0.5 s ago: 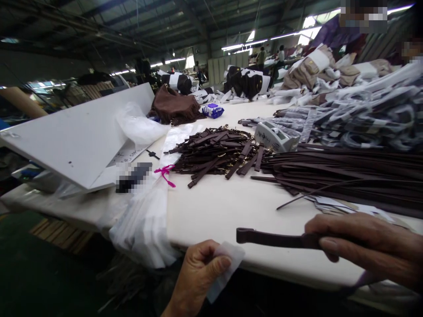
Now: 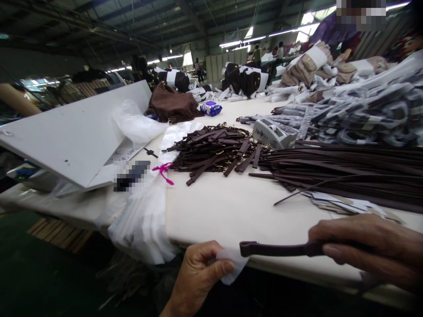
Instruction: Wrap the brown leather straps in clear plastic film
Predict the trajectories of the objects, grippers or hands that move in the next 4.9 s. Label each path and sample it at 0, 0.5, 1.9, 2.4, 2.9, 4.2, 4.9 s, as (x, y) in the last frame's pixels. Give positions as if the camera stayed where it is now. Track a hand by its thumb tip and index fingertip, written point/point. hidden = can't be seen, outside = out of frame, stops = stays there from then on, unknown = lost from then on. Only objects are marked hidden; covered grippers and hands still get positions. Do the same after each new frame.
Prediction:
brown leather strap: (293, 251) (297, 270) (269, 277) (281, 286) (271, 285) (262, 275) (261, 272)
clear plastic film sleeve: (231, 265) (252, 278) (263, 289) (255, 287) (252, 284) (245, 279) (249, 277)
left hand: (233, 263)/(228, 272) (257, 278)/(258, 278) (263, 282)/(266, 294) (250, 275)/(250, 287) (259, 306)/(258, 283) (241, 277)/(245, 275) (244, 286)/(252, 282)

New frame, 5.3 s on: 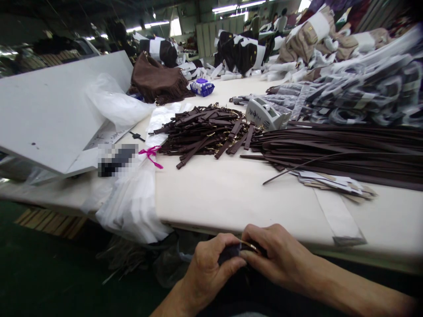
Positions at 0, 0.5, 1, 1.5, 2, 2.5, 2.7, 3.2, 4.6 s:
brown leather strap: (239, 249) (244, 251) (240, 251) (235, 252) (225, 228) (200, 230) (193, 232) (192, 225) hidden
clear plastic film sleeve: (229, 253) (230, 255) (228, 254) (231, 256) (189, 244) (164, 252) (166, 259) (167, 257) hidden
left hand: (241, 262)/(239, 247) (241, 272)/(237, 259) (243, 264)/(242, 261) (238, 261)/(233, 268) (214, 250)/(214, 250) (190, 247)/(193, 248) (183, 245)/(187, 247) (184, 238)/(187, 241) unknown
right hand: (247, 252)/(249, 255) (256, 250)/(259, 257) (247, 257)/(246, 257) (256, 246)/(250, 242) (244, 231)/(247, 218) (216, 230)/(218, 210) (206, 226)/(210, 206) (204, 213)/(207, 201) outside/(23, 235)

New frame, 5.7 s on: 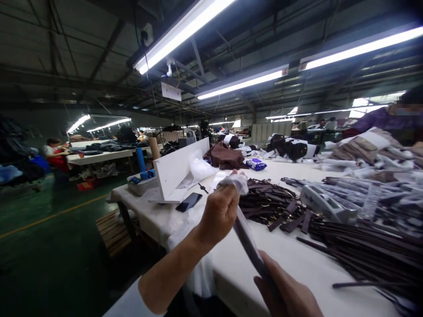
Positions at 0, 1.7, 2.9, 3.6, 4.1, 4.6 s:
brown leather strap: (245, 236) (240, 249) (244, 275) (238, 258) (239, 253) (258, 266)
clear plastic film sleeve: (243, 231) (240, 249) (244, 275) (235, 259) (239, 253) (258, 263)
left hand: (240, 189)/(247, 176) (226, 250)/(223, 241) (243, 281)/(233, 275) (224, 242)/(232, 282) (224, 222)/(240, 228) (265, 263)/(271, 272)
right hand: (260, 281)/(255, 253) (282, 247)/(280, 277) (270, 273)/(260, 303) (260, 278)/(255, 249) outside (268, 311)/outside

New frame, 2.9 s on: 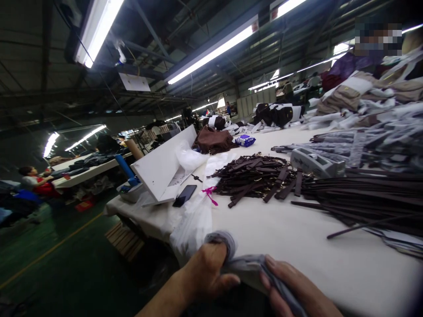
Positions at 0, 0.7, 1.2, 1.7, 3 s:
brown leather strap: (238, 262) (229, 248) (231, 241) (251, 248) (290, 268)
clear plastic film sleeve: (238, 262) (226, 249) (231, 241) (251, 245) (290, 266)
left hand: (236, 271)/(229, 263) (209, 238)/(222, 278) (209, 215)/(225, 218) (256, 245)/(265, 251) (314, 316)/(299, 295)
right hand: (262, 254)/(257, 284) (256, 258)/(247, 232) (252, 300)/outside (265, 290)/outside (316, 297)/(308, 292)

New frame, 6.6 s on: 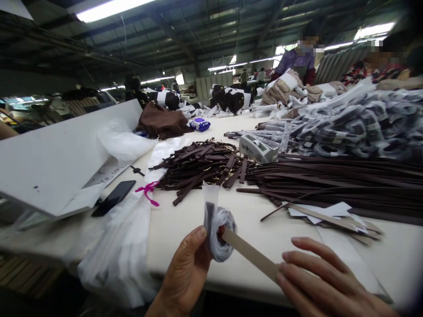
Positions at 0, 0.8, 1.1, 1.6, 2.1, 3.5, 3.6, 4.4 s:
brown leather strap: (219, 233) (228, 241) (229, 243) (228, 244) (224, 240) (225, 241) (225, 240) (224, 244)
clear plastic film sleeve: (219, 232) (228, 239) (229, 242) (228, 242) (224, 239) (225, 239) (225, 238) (224, 242)
tan and white paper strip: (251, 254) (245, 255) hidden hidden hidden (235, 249) (235, 249) (238, 255)
left hand: (206, 230)/(213, 225) (237, 259)/(240, 254) (237, 263)/(241, 257) (236, 264)/(239, 258) (235, 265)/(238, 261) (230, 257)/(233, 247) (230, 258)/(233, 247) (235, 264)/(237, 257)
right hand: (293, 290)/(278, 290) (261, 272)/(248, 270) (246, 255)/(241, 257) (241, 251)/(241, 252) (238, 254)/(240, 259) (246, 252)/(239, 253) (247, 251)/(238, 253) (249, 252)/(239, 257)

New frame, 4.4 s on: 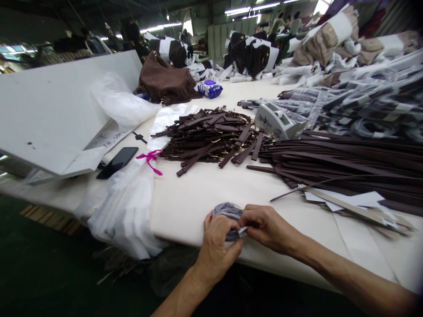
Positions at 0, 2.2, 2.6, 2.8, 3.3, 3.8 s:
brown leather strap: (227, 219) hidden hidden hidden (225, 206) (223, 207)
clear plastic film sleeve: (227, 217) hidden hidden hidden (225, 205) (223, 205)
tan and white paper strip: (242, 231) hidden hidden hidden (235, 215) (235, 216)
piece of clear tape: hidden hidden hidden (303, 121) (251, 203) (239, 214)
right hand: (253, 230)/(243, 233) (303, 106)/(301, 112) (298, 113)/(298, 116) (306, 119)/(306, 121) (258, 191)/(263, 201) (233, 217)/(243, 229)

